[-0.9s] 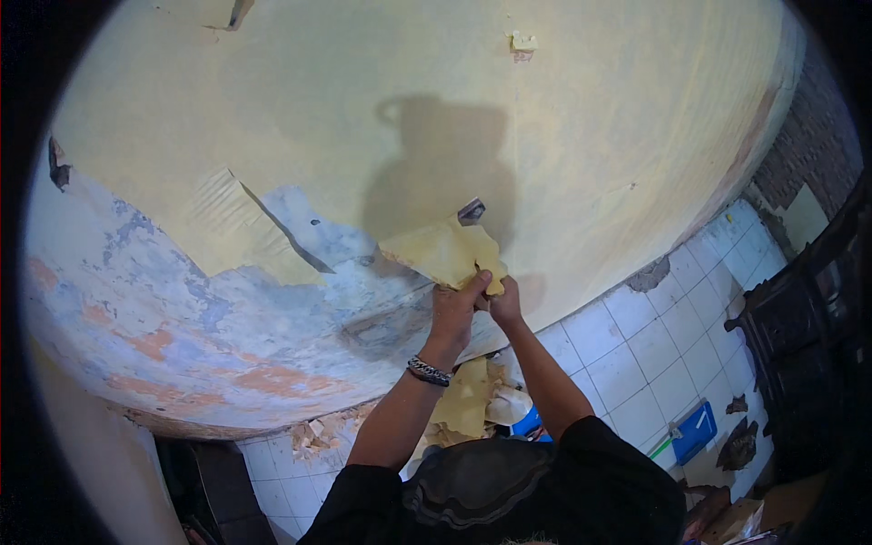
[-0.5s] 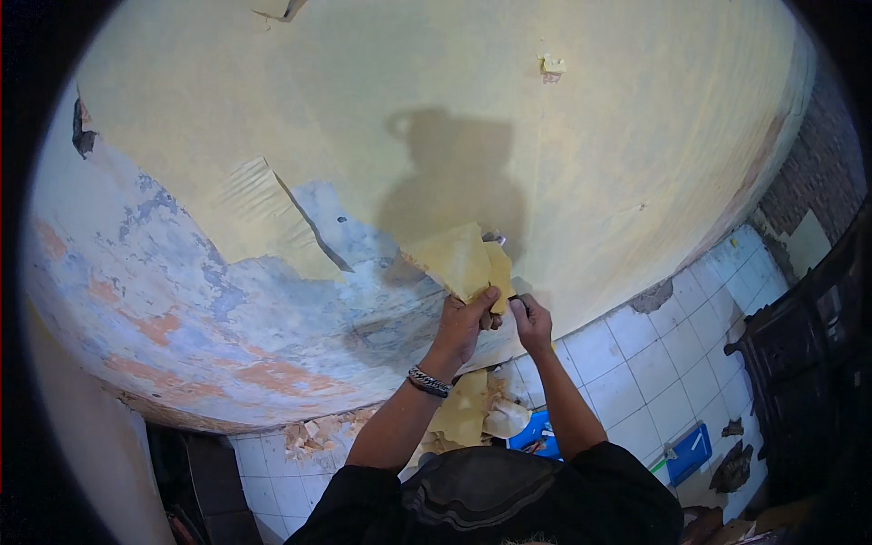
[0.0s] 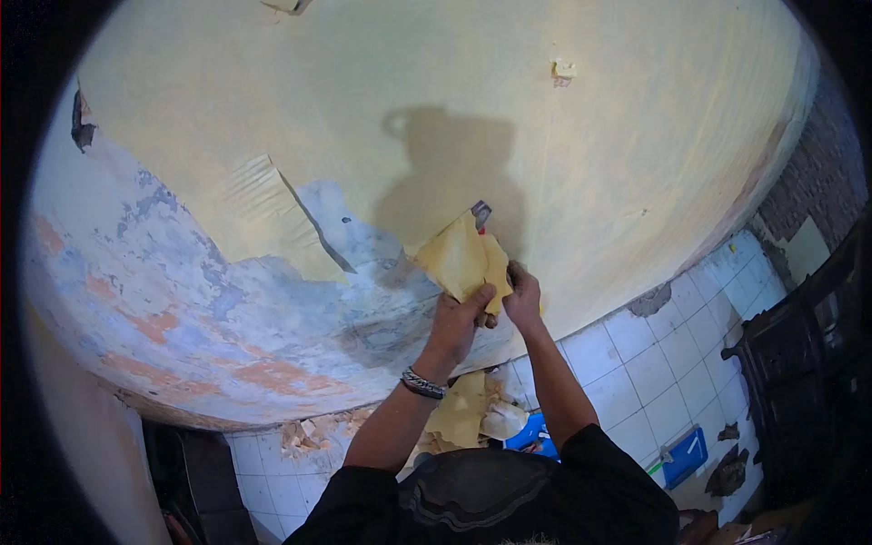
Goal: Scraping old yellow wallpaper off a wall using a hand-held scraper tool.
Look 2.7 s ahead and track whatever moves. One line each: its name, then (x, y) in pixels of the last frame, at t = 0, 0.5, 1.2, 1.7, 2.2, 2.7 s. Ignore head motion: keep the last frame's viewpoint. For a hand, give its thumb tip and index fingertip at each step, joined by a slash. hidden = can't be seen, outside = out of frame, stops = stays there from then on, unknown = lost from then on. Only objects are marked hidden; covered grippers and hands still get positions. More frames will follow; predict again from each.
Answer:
yellow wallpaper strip: (462, 260) (456, 272) (455, 273) (454, 273) (442, 273) (424, 277)
scraper with black and red handle: (485, 233) (517, 273) hidden hidden (487, 236) (476, 240)
wooden-handled tool: (486, 320) (478, 346) (463, 363) (465, 375) (447, 398) (425, 411)
left hand: (493, 289)/(493, 282) (490, 312)/(491, 302) (477, 326)/(484, 322) (478, 345)/(485, 331) (456, 359)/(465, 348) (440, 375)/(453, 365)
right hand: (503, 274)/(505, 274) (511, 282)/(513, 279) (484, 281)/(488, 273) (467, 281)/(470, 272) (468, 271)/(473, 266) (469, 267)/(475, 264)

